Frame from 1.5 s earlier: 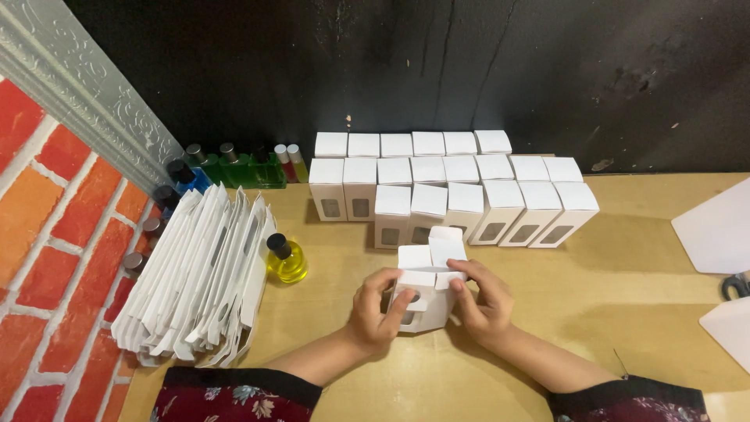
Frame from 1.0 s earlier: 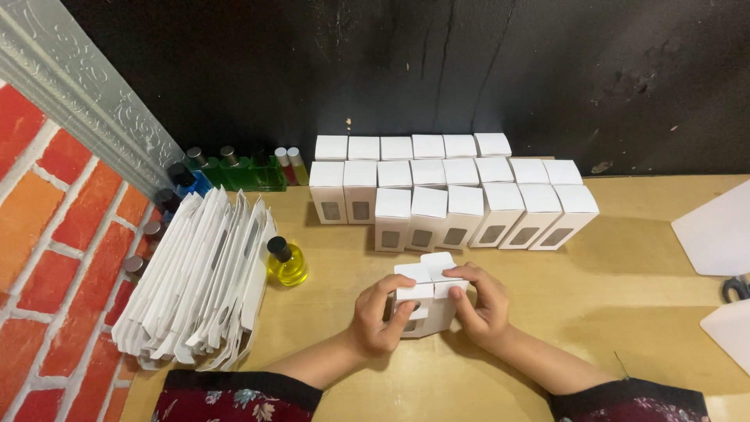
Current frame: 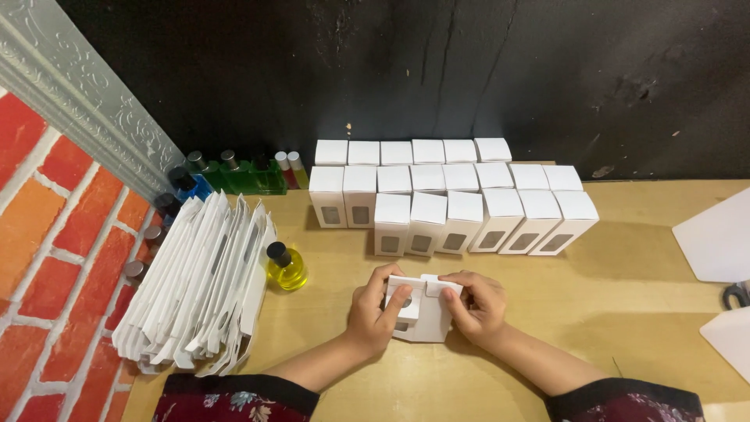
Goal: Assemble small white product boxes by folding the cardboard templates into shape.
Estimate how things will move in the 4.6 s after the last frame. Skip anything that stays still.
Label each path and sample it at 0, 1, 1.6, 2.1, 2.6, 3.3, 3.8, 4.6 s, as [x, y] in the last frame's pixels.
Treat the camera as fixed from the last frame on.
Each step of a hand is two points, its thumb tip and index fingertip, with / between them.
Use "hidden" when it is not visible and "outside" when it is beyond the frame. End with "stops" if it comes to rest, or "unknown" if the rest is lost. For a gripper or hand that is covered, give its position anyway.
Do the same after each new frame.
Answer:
white cardboard window box: [422, 308] [423, 293] [428, 277] [426, 297] [403, 304] [428, 286] [444, 307] [445, 297]
left hand: [405, 288]/[403, 282] [408, 294]/[389, 271] [415, 284]/[378, 244] [398, 304]/[382, 269] [402, 300]/[369, 267] [423, 311]/[385, 251] [425, 307]/[430, 275] [411, 292]/[429, 277]
right hand: [449, 288]/[444, 283] [479, 297]/[448, 273] [461, 307]/[482, 300] [455, 298]/[485, 288] [428, 368]/[408, 261] [423, 307]/[414, 270] [433, 299]/[429, 277] [437, 290]/[441, 279]

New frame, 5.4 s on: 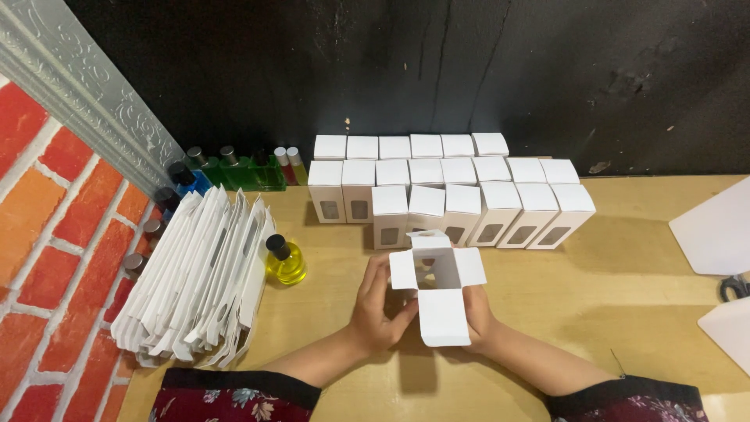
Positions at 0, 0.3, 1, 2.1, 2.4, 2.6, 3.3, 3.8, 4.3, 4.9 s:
white cardboard window box: [437, 287] [436, 284] [436, 282] [438, 320] [440, 319] [442, 304] [458, 304] [442, 314] [440, 312] [434, 295]
left hand: [418, 295]/[411, 264] [412, 303]/[420, 273] [412, 307]/[402, 317] [420, 344]/[420, 294] [416, 343]/[419, 293] [419, 325]/[408, 280] [422, 318]/[441, 307] [425, 337]/[433, 286] [427, 324]/[429, 288] [428, 308]/[408, 272]
right hand: [427, 311]/[425, 261] [430, 297]/[428, 256] [432, 295]/[452, 254] [454, 350]/[449, 291] [449, 349]/[448, 291] [443, 327]/[454, 260] [466, 339]/[460, 271] [448, 352]/[447, 298] [439, 341]/[448, 296] [435, 315]/[443, 277]

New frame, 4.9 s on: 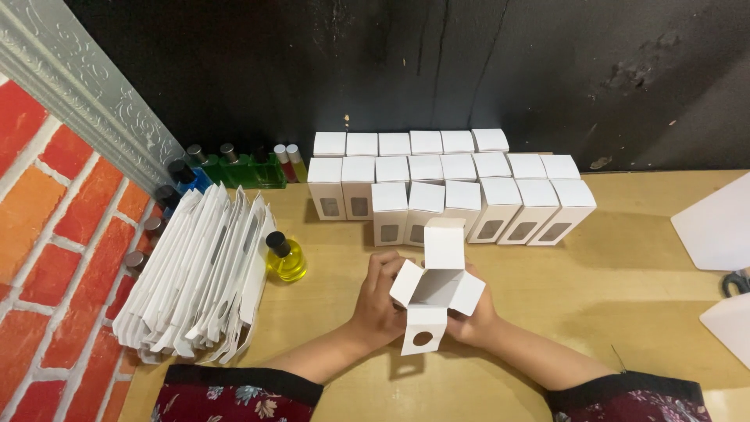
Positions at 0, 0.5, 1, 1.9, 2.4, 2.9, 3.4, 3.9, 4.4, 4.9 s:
left hand: [430, 303]/[410, 267] [430, 324]/[424, 275] [427, 324]/[421, 271] [429, 308]/[412, 270] [432, 325]/[421, 273] [390, 297]/[410, 280] [395, 297]/[409, 273] [418, 293]/[422, 255] [419, 283]/[423, 264] [417, 291]/[420, 265]
right hand: [437, 310]/[445, 272] [452, 333]/[439, 287] [460, 337]/[437, 284] [437, 327]/[430, 271] [479, 315]/[442, 264] [474, 287]/[459, 280] [466, 305]/[453, 283] [445, 299]/[453, 271] [438, 309]/[459, 281] [449, 311]/[461, 280]

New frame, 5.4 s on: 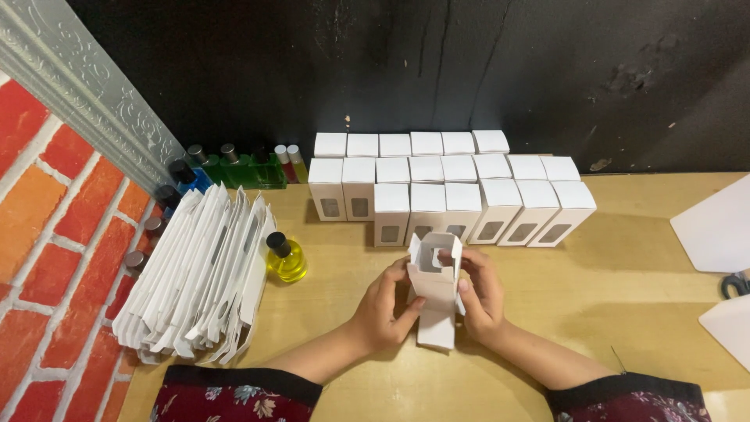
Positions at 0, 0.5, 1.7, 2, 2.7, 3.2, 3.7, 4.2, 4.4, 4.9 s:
white cardboard window box: [436, 287] [437, 305] [444, 306] [439, 292] [442, 308] [444, 286] [443, 284] [439, 287] [434, 287] [433, 287]
left hand: [421, 299]/[415, 272] [417, 318]/[418, 291] [431, 318]/[418, 286] [433, 307]/[407, 300] [426, 315]/[409, 321] [437, 309]/[423, 276] [440, 305]/[423, 274] [429, 302]/[421, 265] [426, 302]/[403, 271] [423, 295]/[408, 266]
right hand: [463, 282]/[457, 252] [448, 329]/[443, 284] [462, 325]/[436, 273] [455, 302]/[448, 264] [462, 327]/[440, 278] [468, 299]/[478, 267] [473, 293]/[465, 275] [469, 299]/[461, 281] [468, 299]/[459, 280] [461, 299]/[454, 281]

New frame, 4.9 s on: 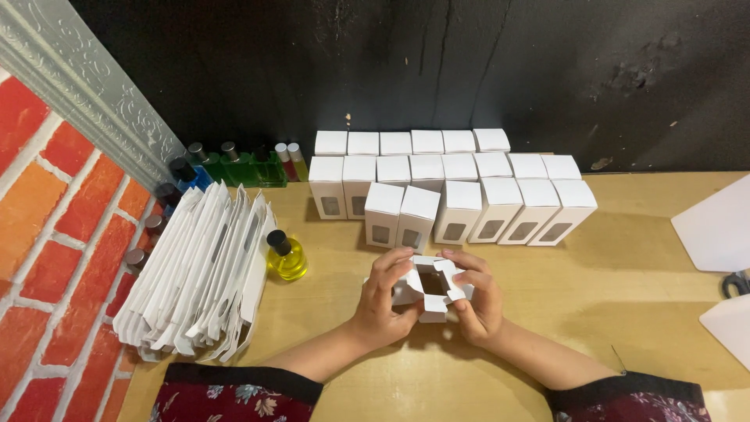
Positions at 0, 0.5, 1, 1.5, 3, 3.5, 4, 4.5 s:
left hand: [424, 295]/[409, 266] [419, 295]/[412, 289] [412, 294]/[413, 301] [417, 294]/[439, 288] [424, 295]/[432, 284] [427, 297]/[435, 280] [428, 299]/[428, 286] [428, 297]/[428, 286]
right hand: [462, 299]/[455, 281] [463, 299]/[457, 279] [462, 295]/[451, 276] [461, 289]/[453, 270] [458, 292]/[455, 256] [466, 292]/[453, 260] [464, 296]/[443, 270] [463, 293]/[439, 269]

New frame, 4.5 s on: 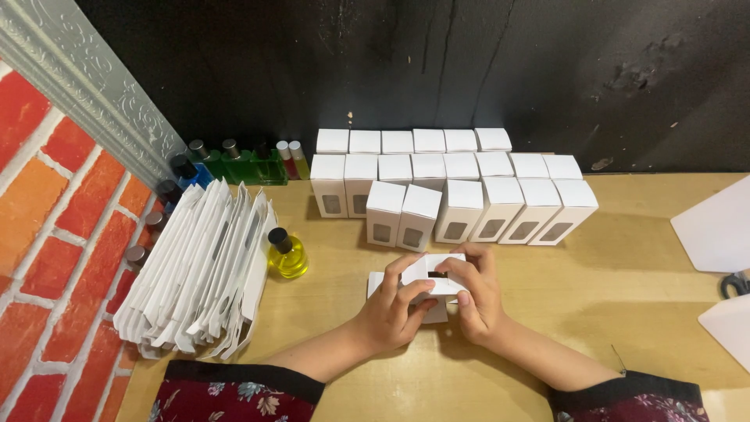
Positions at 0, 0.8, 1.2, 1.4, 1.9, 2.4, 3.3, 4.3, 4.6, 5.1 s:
left hand: [429, 297]/[429, 285] [433, 297]/[393, 275] [431, 296]/[424, 271] [430, 296]/[426, 271] [430, 296]/[429, 271] [429, 292]/[437, 267] [432, 296]/[442, 271] [409, 295]/[427, 260] [412, 302]/[414, 254] [410, 301]/[410, 264]
right hand: [465, 293]/[440, 268] [464, 285]/[453, 257] [462, 286]/[448, 260] [462, 286]/[448, 260] [462, 286]/[441, 267] [463, 287]/[442, 264] [440, 295]/[467, 238] [438, 288]/[458, 241] [447, 290]/[454, 241] [444, 291]/[445, 241]

